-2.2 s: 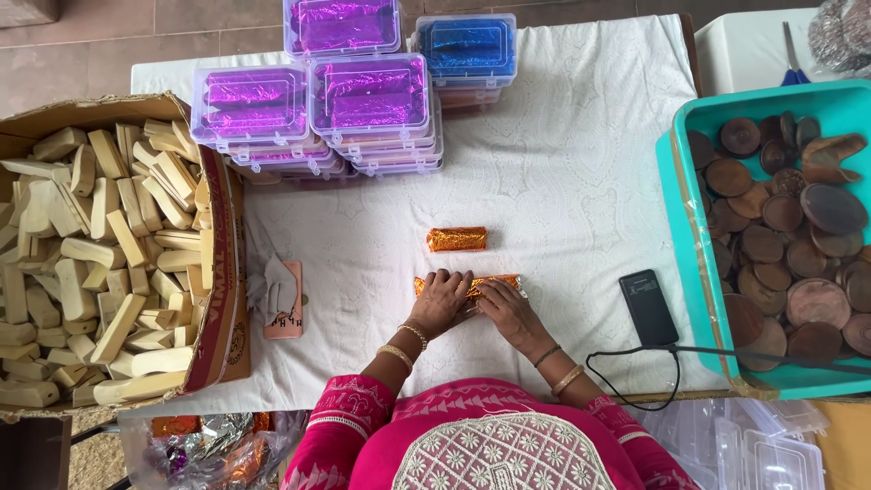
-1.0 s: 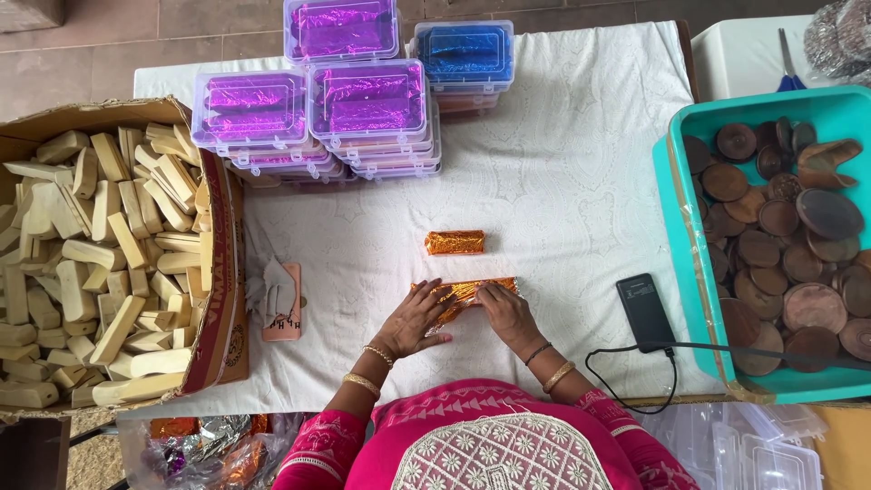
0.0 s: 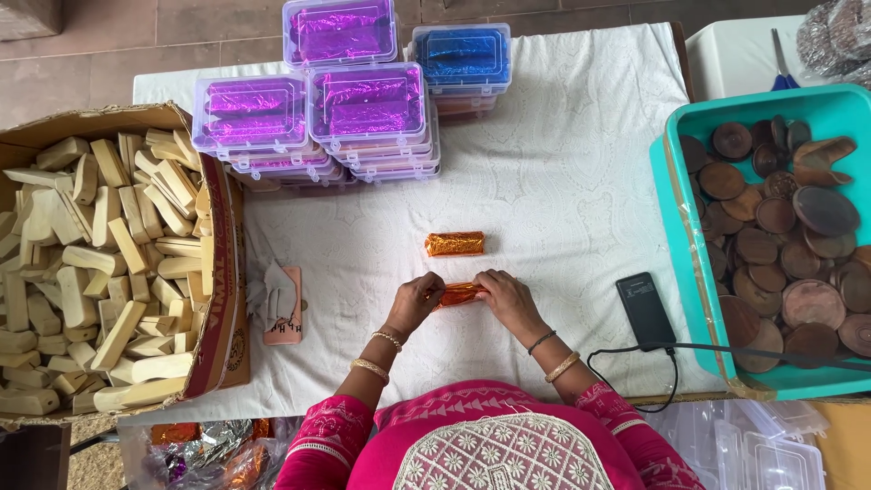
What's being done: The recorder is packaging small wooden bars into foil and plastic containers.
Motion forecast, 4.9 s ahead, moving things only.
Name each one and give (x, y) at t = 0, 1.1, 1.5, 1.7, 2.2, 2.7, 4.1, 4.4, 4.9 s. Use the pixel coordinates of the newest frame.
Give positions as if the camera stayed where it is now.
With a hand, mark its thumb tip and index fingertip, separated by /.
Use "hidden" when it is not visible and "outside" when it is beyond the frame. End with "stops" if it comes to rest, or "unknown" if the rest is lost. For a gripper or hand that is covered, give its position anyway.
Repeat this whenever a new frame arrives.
left hand: (443, 292)/(442, 287) (462, 301)/(475, 289) (469, 298)/(476, 280) (468, 297)/(476, 277) (472, 298)/(476, 276) (470, 297)/(478, 276) (471, 298)/(479, 278) (472, 297)/(479, 278) (473, 297)/(472, 279)
right hand: (477, 296)/(478, 286) (482, 285)/(475, 280) (513, 256)/(511, 256) (505, 272)/(509, 269) (520, 255)/(520, 255) (511, 288)/(504, 275) (493, 272)/(491, 263) (492, 272)/(486, 270) (481, 301)/(480, 277)

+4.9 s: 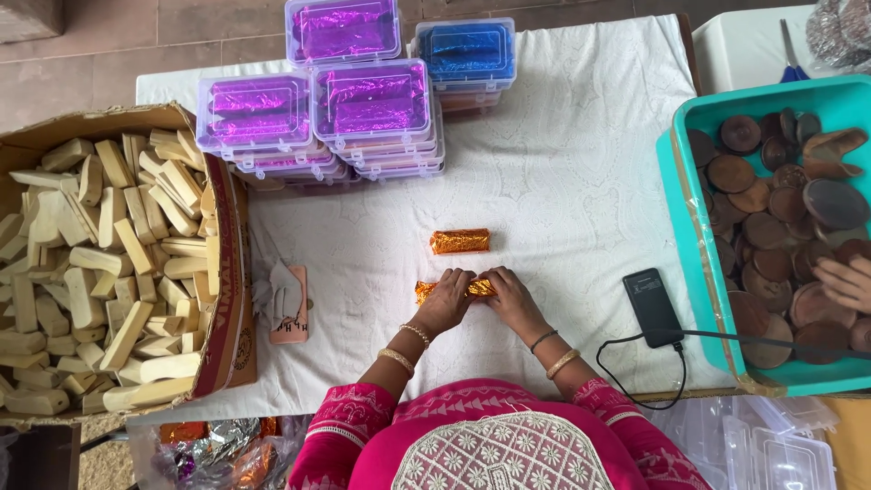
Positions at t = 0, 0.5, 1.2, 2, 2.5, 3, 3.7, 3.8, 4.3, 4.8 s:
left hand: (475, 296)/(474, 278) (442, 320)/(446, 276) (425, 300)/(431, 276) (437, 279)/(435, 272) (446, 279)/(440, 272) (451, 289)/(442, 275) (450, 279)/(444, 271) (451, 279)/(444, 270) (451, 271)/(438, 270) (453, 273)/(438, 265)
right hand: (483, 300)/(481, 276) (478, 299)/(480, 276) (476, 299)/(479, 275) (476, 297)/(478, 275) (476, 297)/(477, 274) (476, 297)/(477, 275) (470, 282)/(489, 269) (470, 283)/(488, 271) (470, 277)/(491, 265) (499, 301)/(513, 282)

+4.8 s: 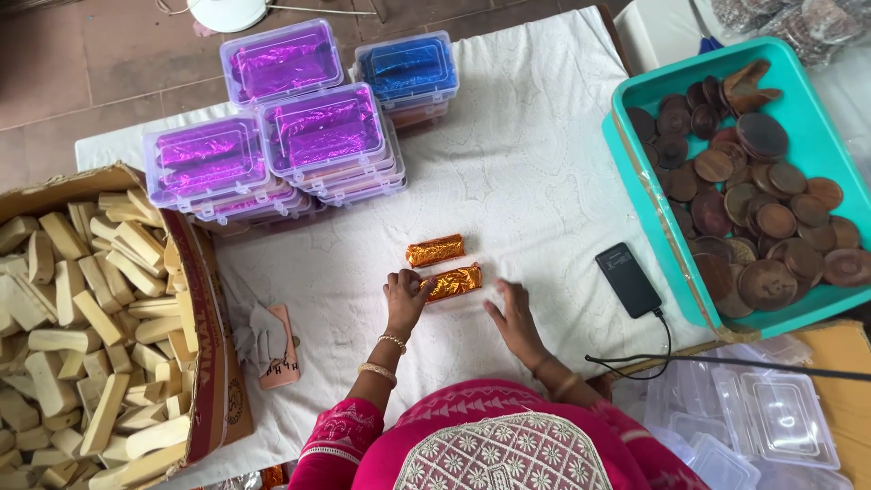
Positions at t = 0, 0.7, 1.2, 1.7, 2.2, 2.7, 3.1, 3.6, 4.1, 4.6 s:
clear plastic hinged container: hidden hidden hidden hidden (668, 431) (617, 427) (515, 348) (414, 323) (448, 308) (421, 301)
white wiping cloth: (261, 338) (261, 338) (261, 338) (261, 338) (261, 338) (261, 338) (261, 338) (261, 338) (250, 318) (426, 290)
left hand: (435, 283)/(418, 278) (427, 286)/(416, 279) (414, 303)/(408, 299) (413, 314)/(408, 310) (417, 333)/(412, 326) (445, 354)/(448, 353) (464, 410)/(456, 333) (384, 343)/(382, 322) (270, 344)/(255, 327) (435, 347)/(426, 322)
right hand: (484, 303)/(494, 282) (636, 393)/(651, 392) (635, 391)/(658, 385) (664, 409)/(656, 426) (649, 374)/(651, 406) (566, 363)/(543, 395) (506, 243)/(470, 269) (459, 303)/(444, 295) (484, 307)/(477, 293) (457, 316)/(460, 286)

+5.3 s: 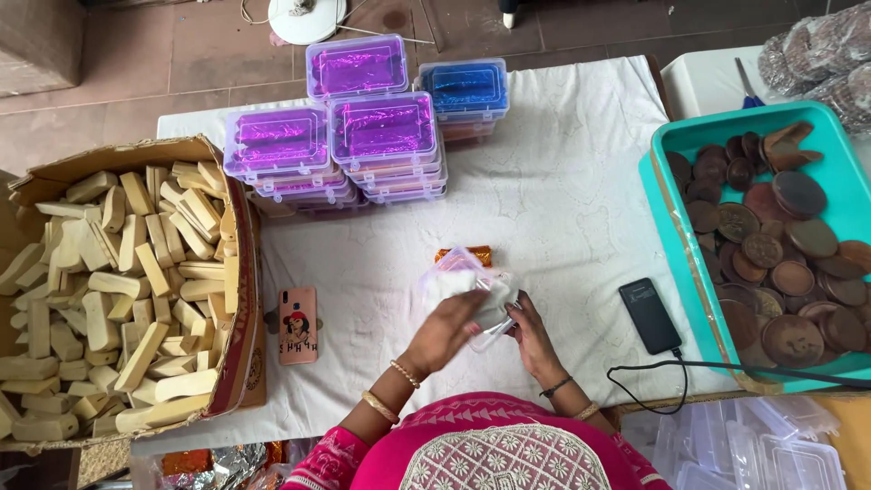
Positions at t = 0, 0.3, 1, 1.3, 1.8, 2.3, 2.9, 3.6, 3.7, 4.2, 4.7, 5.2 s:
clear plastic hinged container: (465, 297) (479, 308) (474, 302) (487, 318) (478, 292) (488, 288) (497, 298) (475, 318) (481, 327) (477, 326) (465, 303) (466, 296)
white wiping cloth: (470, 293) (477, 312) (502, 298) (475, 302) (506, 298) (529, 295) (538, 299) (553, 280) (522, 265) (504, 282) (440, 337) (488, 329)
left hand: (482, 330)/(483, 296) (451, 286)/(443, 255) (455, 290)/(447, 269) (465, 304)/(462, 279) (464, 290)/(439, 259) (484, 326)/(474, 287) (478, 321)/(475, 294) (423, 290)/(441, 297) (438, 293)/(456, 302) (431, 294)/(452, 299) (416, 283)/(435, 287) (417, 286)/(428, 278)
right hand: (512, 305)/(505, 289) (523, 291)/(511, 278) (517, 284)/(519, 256) (477, 279)/(477, 282) (521, 291)/(534, 275) (544, 301)/(535, 263) (538, 308)/(535, 270) (547, 289)/(566, 268) (513, 290)/(539, 251) (515, 310)/(508, 291) (448, 369)/(445, 358) (494, 351)/(475, 343)

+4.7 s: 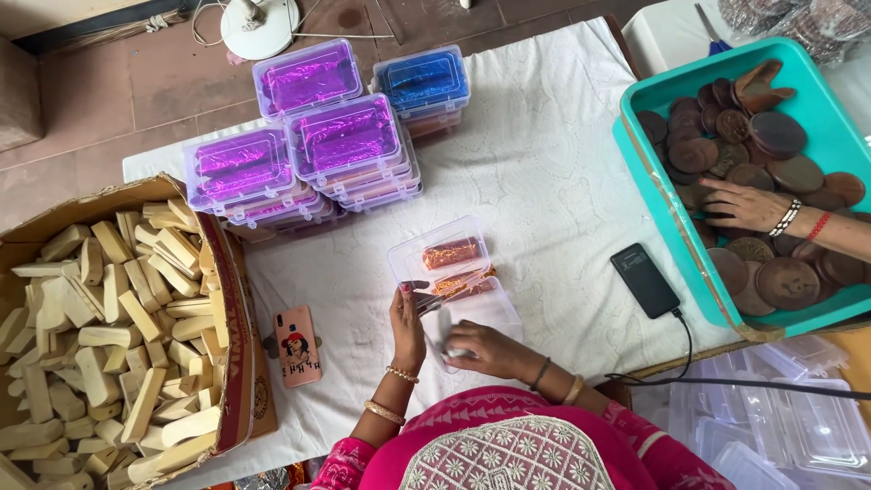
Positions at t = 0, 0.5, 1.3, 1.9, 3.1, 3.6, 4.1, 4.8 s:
smaller orange foil-wrapped bar: (452, 252) (452, 252) (452, 252) (452, 252) (452, 252) (448, 256) (447, 260) (434, 270)
clear plastic hinged container: (459, 297) (458, 290) (473, 211) (468, 208) stops
white wiping cloth: (441, 333) (486, 319) (496, 224) (475, 226) (301, 269) stops
left hand: (404, 286)/(426, 287) (405, 289)/(416, 279) (387, 316)/(394, 313) (405, 320)/(410, 314) (402, 268)/(394, 255) (434, 261)/(427, 249) (433, 271)/(424, 251) (419, 285)/(417, 266)
right hand: (450, 365)/(446, 354) (493, 340)/(474, 335) (493, 242)/(475, 234) (476, 248)/(472, 234) (487, 268)/(486, 259) (467, 253)/(475, 241) (465, 258)/(470, 238) (498, 224)/(494, 207)

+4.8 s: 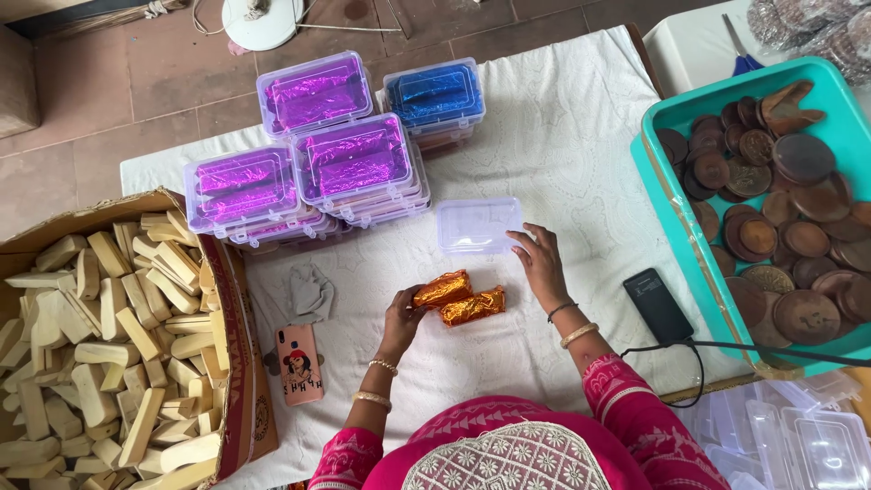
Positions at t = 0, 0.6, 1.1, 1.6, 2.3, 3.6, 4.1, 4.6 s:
smaller orange foil-wrapped bar: (442, 290) (439, 288) (453, 264) (455, 257) (453, 256) stops
clear plastic hinged container: (479, 226) (455, 260) stops
left hand: (427, 307)/(426, 287) (422, 307)/(420, 285) (435, 276)/(434, 270) (441, 265)/(433, 250) (434, 270)/(434, 252) (437, 278)/(430, 254) (448, 312)/(441, 304) (448, 318)/(440, 305)
right hand: (512, 250)/(509, 232) (484, 235)/(479, 224) (482, 249)/(486, 247) (473, 273)/(474, 239) (478, 259)/(472, 236) (480, 268)/(479, 244) (492, 297)/(495, 282) (492, 308)/(496, 290)

